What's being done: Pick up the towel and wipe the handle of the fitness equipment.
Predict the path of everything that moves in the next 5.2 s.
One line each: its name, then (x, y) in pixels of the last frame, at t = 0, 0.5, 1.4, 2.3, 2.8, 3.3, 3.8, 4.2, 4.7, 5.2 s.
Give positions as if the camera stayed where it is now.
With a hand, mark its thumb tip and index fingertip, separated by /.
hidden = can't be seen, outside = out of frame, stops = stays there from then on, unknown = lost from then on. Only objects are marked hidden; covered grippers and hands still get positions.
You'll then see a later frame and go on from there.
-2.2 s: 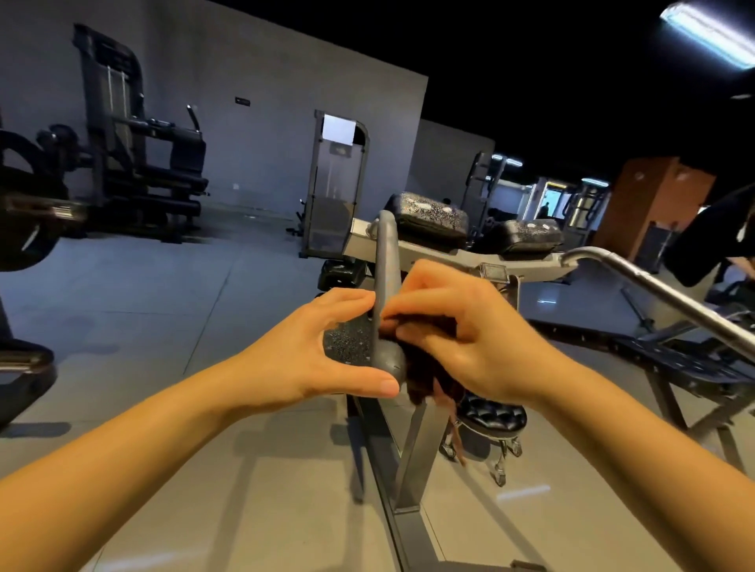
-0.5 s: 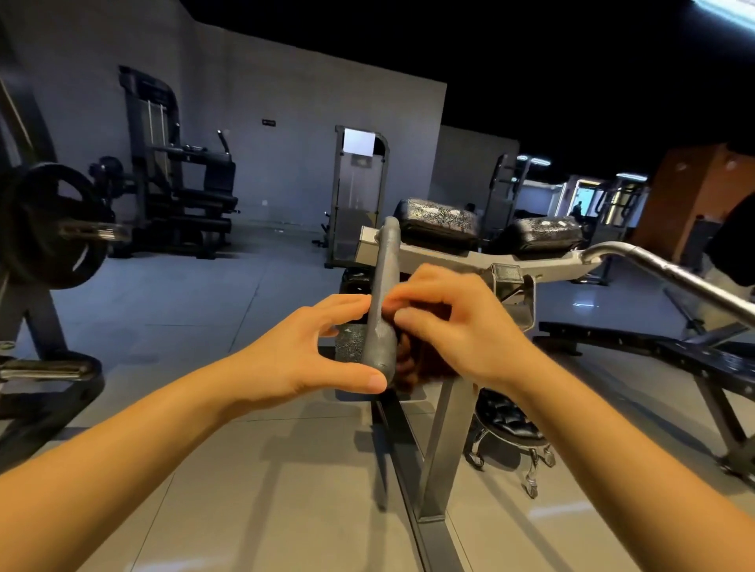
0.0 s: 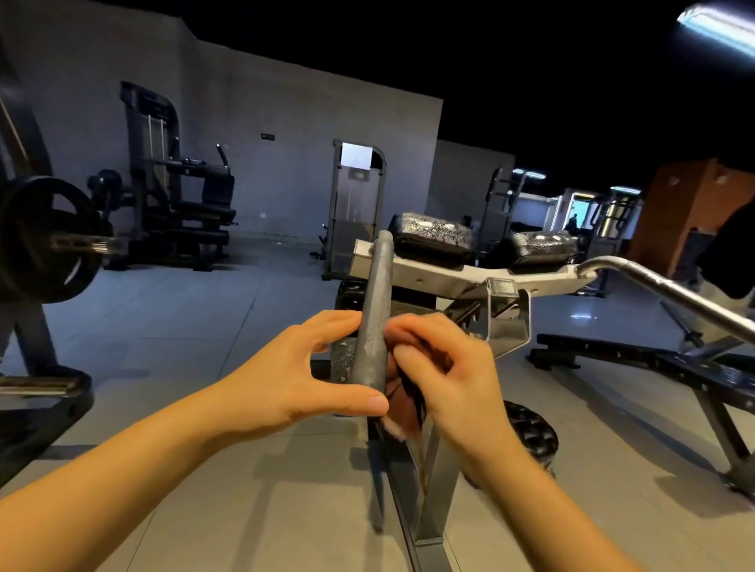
small reddish-brown towel: (403, 395) (397, 353) (407, 348) (402, 268) (412, 274) (407, 362) (405, 385) (409, 349) (437, 293) (388, 277)
left hand: (383, 406)/(389, 321) (381, 401)/(392, 318) (385, 399)/(387, 319) (375, 411)/(376, 313) (373, 413)/(377, 312) (377, 408)/(381, 320) (386, 405)/(383, 321) (385, 401)/(388, 326) (396, 355)/(386, 291) (382, 259)/(375, 256)
right hand: (400, 346)/(384, 331) (400, 320)/(391, 302) (398, 303)/(386, 292) (390, 247)/(374, 248) (391, 249)/(374, 251) (381, 329)/(357, 330) (384, 349)/(353, 346) (392, 309)/(377, 303) (434, 250)/(432, 232) (419, 258)/(416, 228)

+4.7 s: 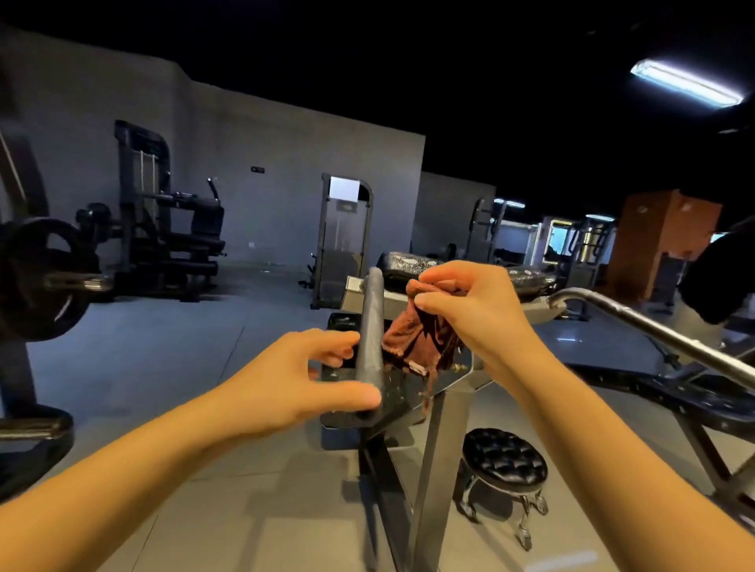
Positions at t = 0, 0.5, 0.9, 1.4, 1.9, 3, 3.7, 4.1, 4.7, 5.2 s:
small reddish-brown towel: (421, 334) (378, 322) (384, 351) (374, 352) (367, 349) (370, 342) (399, 384) (393, 299) (383, 274) (405, 288)
left hand: (386, 394)/(377, 335) (373, 307)/(366, 304) (386, 349)/(387, 337) (366, 363)/(371, 345) (354, 361)/(363, 343) (361, 348)/(375, 337) (364, 383)/(358, 383) (366, 410)/(354, 413) (366, 413)/(357, 417) (366, 415)/(358, 418)
right hand: (418, 296)/(415, 281) (405, 305)/(402, 278) (385, 357)/(395, 328) (382, 370)/(387, 352) (380, 368)/(386, 353) (384, 350)/(390, 341) (409, 403)/(416, 387) (396, 305)/(408, 297) (370, 276)/(383, 276) (400, 287)/(405, 287)

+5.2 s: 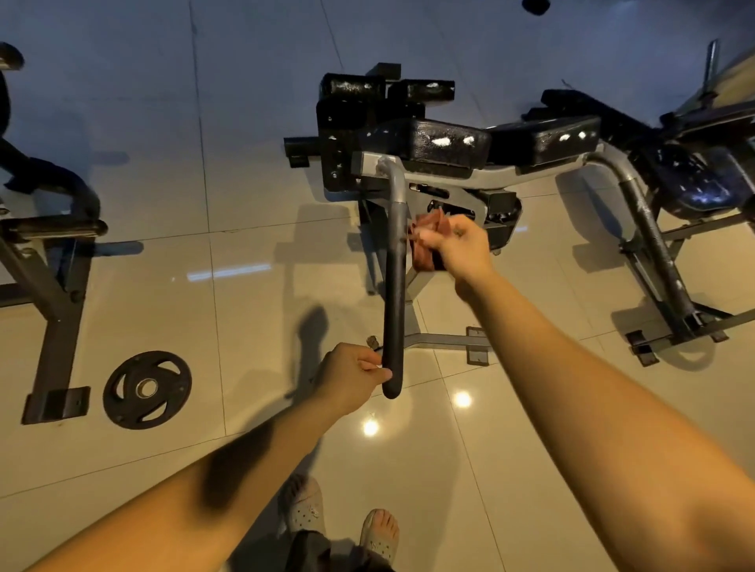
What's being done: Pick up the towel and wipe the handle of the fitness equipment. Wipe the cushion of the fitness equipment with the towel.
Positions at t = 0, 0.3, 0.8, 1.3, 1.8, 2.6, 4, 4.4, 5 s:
small reddish-brown towel: (427, 236) (414, 268) (432, 329) (394, 329) (377, 171) (483, 80) (460, 140) (446, 133) (485, 139)
left hand: (388, 371)/(381, 360) (387, 370)/(381, 359) (382, 382)/(385, 378) (346, 286)/(351, 281) (369, 151)/(373, 146) (464, 77)/(474, 82) (412, 120)/(490, 121) (413, 115)/(492, 118) (412, 119)/(489, 124)
right hand: (423, 238)/(428, 232) (411, 266)/(406, 262) (425, 332)/(432, 323) (398, 344)/(392, 324) (366, 165)/(402, 150) (502, 73)/(511, 85) (461, 136)/(470, 134) (444, 133)/(449, 126) (488, 135)/(492, 135)

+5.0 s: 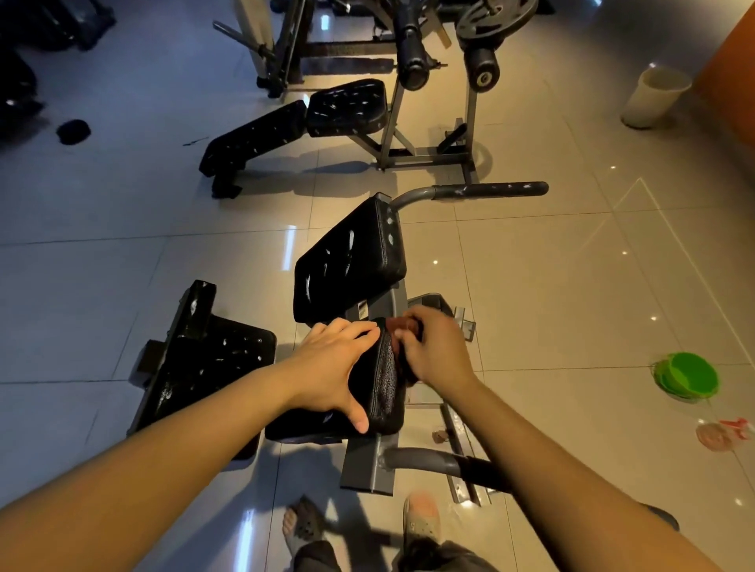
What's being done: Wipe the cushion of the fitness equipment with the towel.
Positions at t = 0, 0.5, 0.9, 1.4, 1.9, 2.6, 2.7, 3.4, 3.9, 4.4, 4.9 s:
small reddish-brown towel: (402, 334) (409, 340) (409, 337) (402, 373) (399, 417) (412, 338) (404, 394) (414, 331) (406, 347) (404, 414) (393, 437)
right hand: (400, 329)/(398, 324) (408, 337)/(404, 334) (407, 330)/(404, 330) (401, 376)/(397, 369) (399, 414)/(390, 399) (409, 335)/(406, 332) (402, 394)/(395, 383) (413, 328)/(409, 324) (404, 350)/(398, 341) (403, 413)/(394, 399) (381, 427)/(378, 416)

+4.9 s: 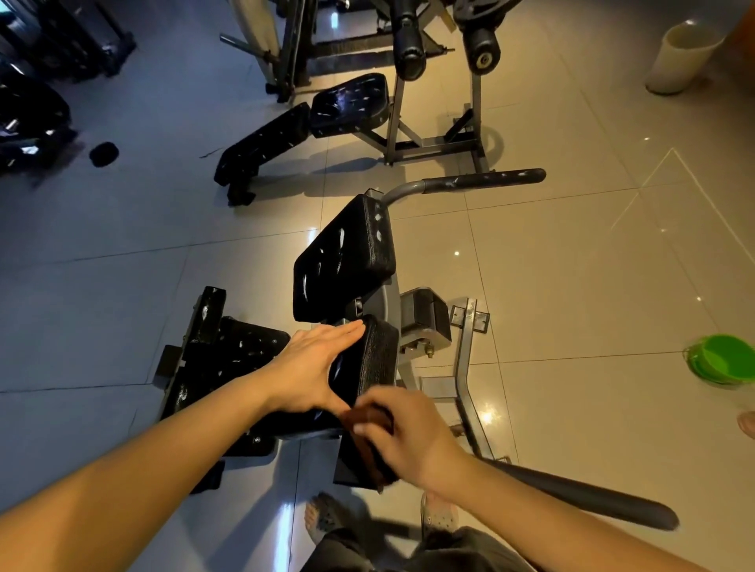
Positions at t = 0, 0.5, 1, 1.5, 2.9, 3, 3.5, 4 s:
small reddish-brown towel: (367, 430) (385, 354) (376, 374) (382, 382) (320, 444) (297, 444) (301, 442) (308, 441)
left hand: (363, 418)/(366, 316) (359, 423)/(363, 318) (350, 419)/(362, 318) (350, 420)/(360, 346) (269, 442)/(303, 353) (272, 440)/(302, 356) stops
right hand: (355, 421)/(353, 410) (378, 366)/(381, 353) (375, 386)/(369, 370) (375, 384)/(377, 372) (320, 445)/(321, 442) (294, 444)/(296, 439) (300, 444)/(304, 446) (308, 438)/(308, 445)

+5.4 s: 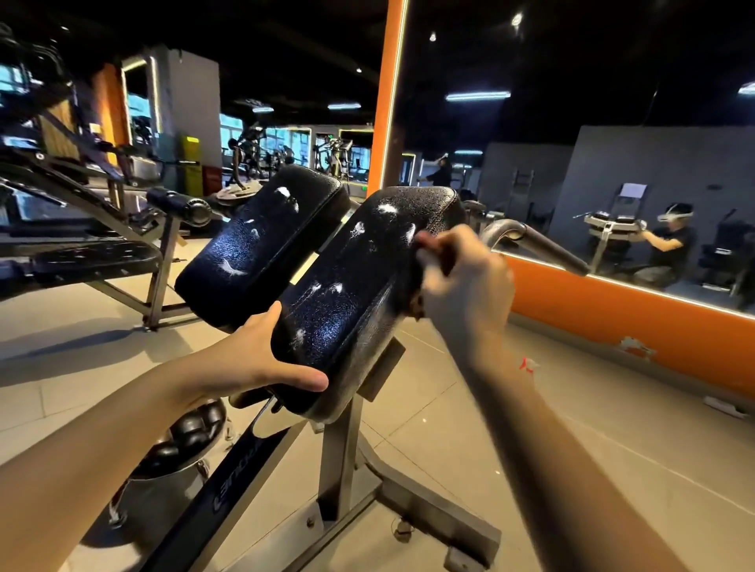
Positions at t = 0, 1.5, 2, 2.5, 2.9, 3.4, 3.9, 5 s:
small reddish-brown towel: (429, 259) (419, 279) (398, 303) (351, 372) (353, 379) (373, 343) (362, 370) (386, 310)
right hand: (425, 249)/(434, 251) (418, 277)/(424, 277) (401, 307)/(409, 303) (352, 364)/(362, 365) (357, 373)/(367, 381) (376, 343)/(385, 349) (355, 363)/(368, 365) (383, 322)/(387, 305)

